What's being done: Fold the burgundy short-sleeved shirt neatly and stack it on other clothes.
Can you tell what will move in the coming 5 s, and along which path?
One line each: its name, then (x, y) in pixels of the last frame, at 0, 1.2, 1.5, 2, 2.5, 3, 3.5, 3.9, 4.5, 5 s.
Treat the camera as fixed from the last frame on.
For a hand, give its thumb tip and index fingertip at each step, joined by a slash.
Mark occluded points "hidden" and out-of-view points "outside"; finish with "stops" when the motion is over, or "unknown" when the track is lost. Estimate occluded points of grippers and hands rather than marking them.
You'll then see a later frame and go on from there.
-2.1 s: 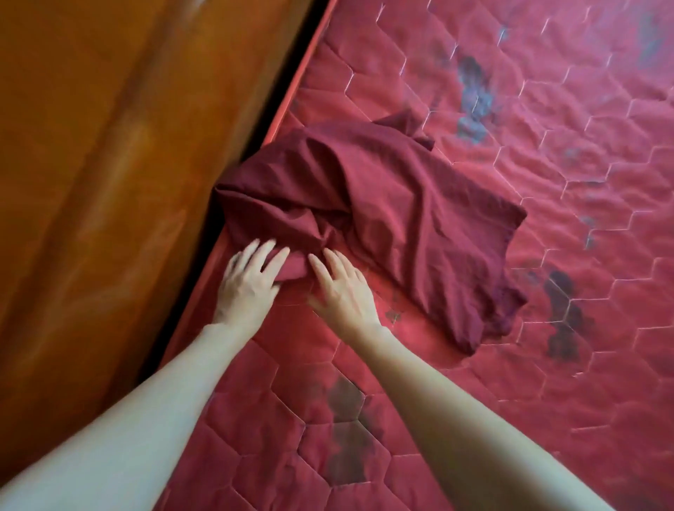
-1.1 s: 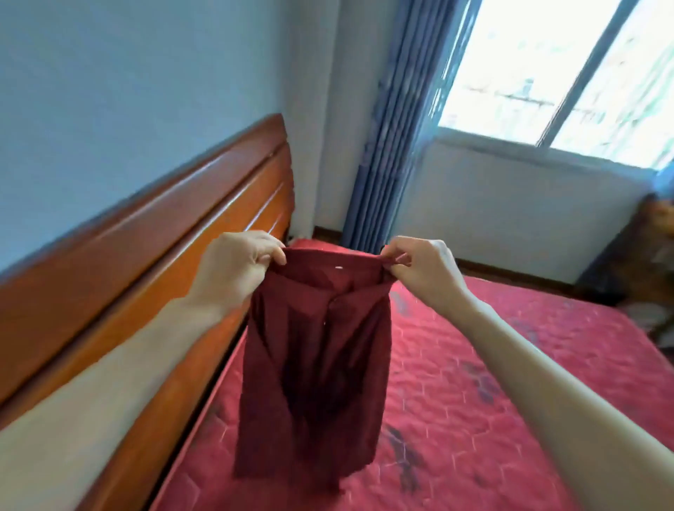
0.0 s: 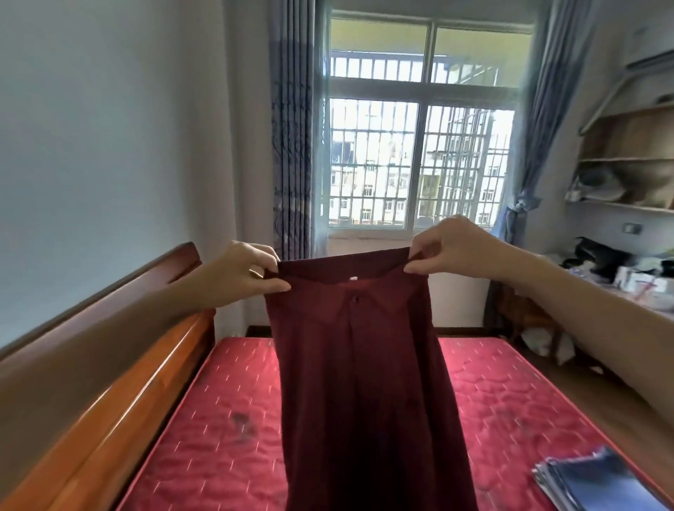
burgundy short-sleeved shirt: (369, 411) (346, 389) (333, 396) (338, 407) (362, 400) (389, 363) (380, 411) (355, 409) (358, 421) outside
left hand: (289, 289)/(278, 288) (350, 221)/(348, 221) (334, 253)/(339, 236) (336, 290)/(340, 277) (279, 340)/(280, 336) (396, 396)/(366, 367) (328, 365)/(333, 355) (297, 364)/(294, 358) (270, 408)/(271, 390) outside/(332, 505)
right hand: (404, 270)/(410, 269) (361, 232)/(341, 225) (343, 249)/(340, 220) (347, 251)/(360, 247) (394, 250)/(407, 247) (373, 247)/(390, 236) (404, 255)/(421, 249) (393, 265)/(404, 256) (434, 304)/(438, 294) (511, 341)/(511, 330)

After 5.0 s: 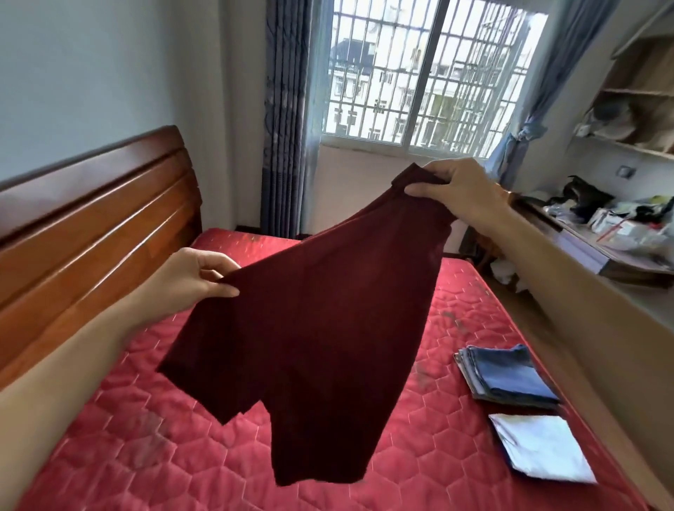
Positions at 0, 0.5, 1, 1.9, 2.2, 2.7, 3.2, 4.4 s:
burgundy short-sleeved shirt: (332, 332) (329, 407) (311, 368) stops
left hand: (236, 299)/(245, 283) (272, 381)/(278, 368) (268, 333)/(271, 325) (292, 427)/(290, 412) (289, 479)/(285, 463) (305, 441)/(302, 427) (305, 396)/(303, 382) (303, 333)/(301, 323)
right hand: (403, 188)/(406, 180) (347, 323)/(352, 319) (324, 293)/(326, 294) (329, 415)/(332, 402) (339, 479)/(344, 463) (318, 439)/(320, 424) (310, 396)/(311, 384) (308, 329)/(309, 321)

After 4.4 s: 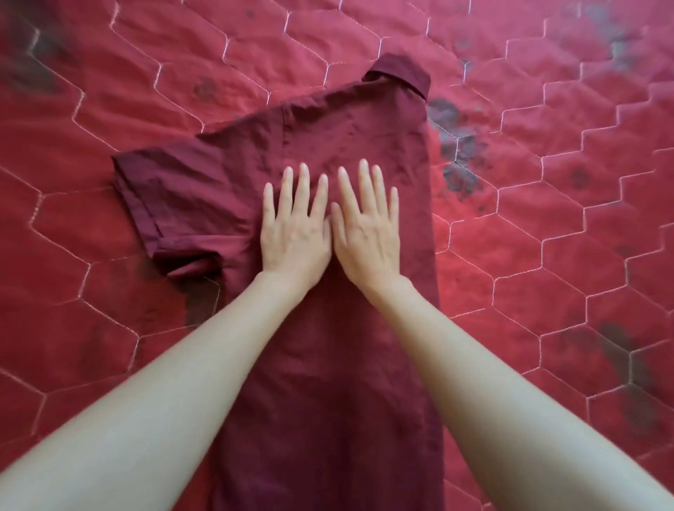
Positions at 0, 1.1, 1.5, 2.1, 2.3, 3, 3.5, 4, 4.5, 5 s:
burgundy short-sleeved shirt: (337, 316) (339, 314) (334, 311) (316, 332) (331, 323) (337, 311) (322, 327) (320, 323) (320, 323) (341, 313)
left hand: (323, 216)/(316, 177) (166, 187)/(132, 151) (149, 180)/(131, 180) (278, 252)/(266, 211) (283, 285)/(276, 244) (282, 284)/(275, 241) (278, 281)/(268, 235) (282, 284)/(278, 247) (281, 283)/(279, 241) (283, 287)/(285, 243)
right hand: (338, 207)/(346, 172) (185, 280)/(176, 268) (193, 272)/(187, 279) (339, 250)/(343, 239) (306, 184)/(327, 160) (275, 134)/(291, 123) (294, 235)/(307, 251) (260, 202)/(260, 178) (282, 127)/(291, 100) (322, 146)/(338, 146)

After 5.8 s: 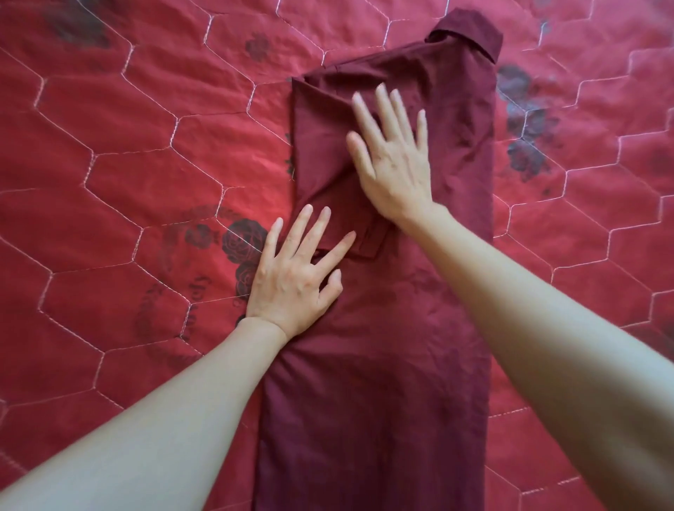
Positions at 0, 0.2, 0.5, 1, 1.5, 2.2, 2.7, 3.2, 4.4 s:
burgundy short-sleeved shirt: (384, 300) (384, 300) (384, 300) (384, 300) (365, 292) (361, 478) outside (353, 341) (366, 359)
left hand: (333, 265)/(348, 230) (333, 265)/(348, 229) (343, 282)/(351, 236) outside outside outside outside (312, 349)/(282, 303) (289, 307)/(276, 301)
right hand: (354, 142)/(360, 105) (420, 185)/(434, 150) (387, 297)/(394, 256) outside outside outside outside (469, 300)/(505, 265) (455, 315)/(487, 290)

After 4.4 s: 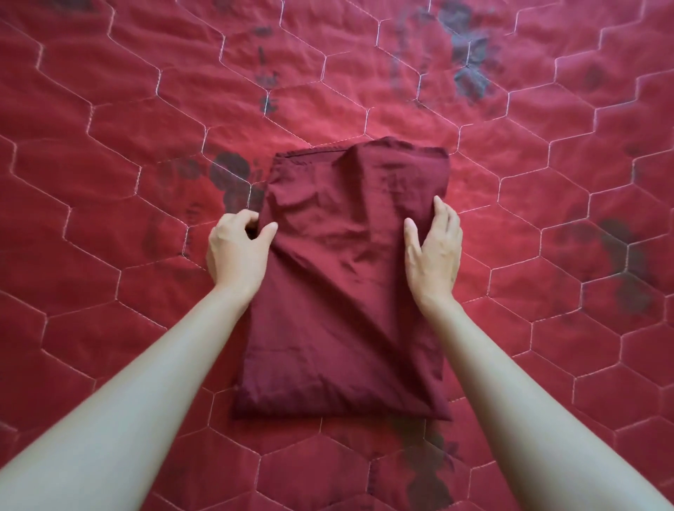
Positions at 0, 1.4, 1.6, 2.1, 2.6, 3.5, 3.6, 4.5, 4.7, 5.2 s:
burgundy short-sleeved shirt: (345, 274) (341, 275) (341, 275) (341, 275) (341, 275) (341, 275) (341, 275) (343, 277) (343, 279) (343, 340)
left hand: (271, 222)/(261, 221) (256, 171)/(245, 148) (323, 239)/(317, 202) (336, 217)/(332, 182) (348, 258)/(344, 219) (222, 402)/(209, 357) (234, 413)/(217, 366) (251, 407)/(276, 385) (248, 399)/(267, 390) (226, 472)/(240, 463)
right hand: (413, 220)/(440, 198) (427, 174)/(435, 157) (331, 229)/(331, 197) (342, 207)/(341, 175) (353, 241)/(360, 207) (442, 393)/(456, 360) (440, 395)/(461, 361) (429, 407)/(409, 382) (430, 404)/(420, 390) (480, 447)/(475, 445)

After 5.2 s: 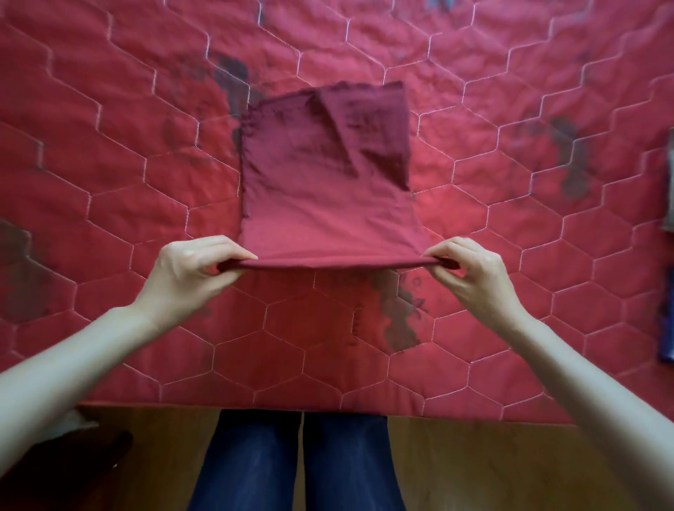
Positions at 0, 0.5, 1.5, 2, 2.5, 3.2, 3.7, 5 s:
burgundy short-sleeved shirt: (326, 184) (326, 188) (323, 176) (323, 176) (323, 176) (323, 176) (323, 175) (308, 241)
left hand: (242, 273)/(252, 263) (243, 183)/(245, 166) (310, 182)/(304, 157) (311, 159)/(302, 127) (292, 213)/(284, 184) (256, 172)/(240, 141) (265, 155)/(237, 128) (245, 218)/(237, 199)
right hand: (431, 265)/(426, 262) (413, 175)/(412, 171) (311, 161)/(307, 137) (380, 105)/(390, 80) (371, 163)/(378, 138) (372, 162)/(379, 136) (376, 168)/(392, 140) (360, 231)/(382, 207)

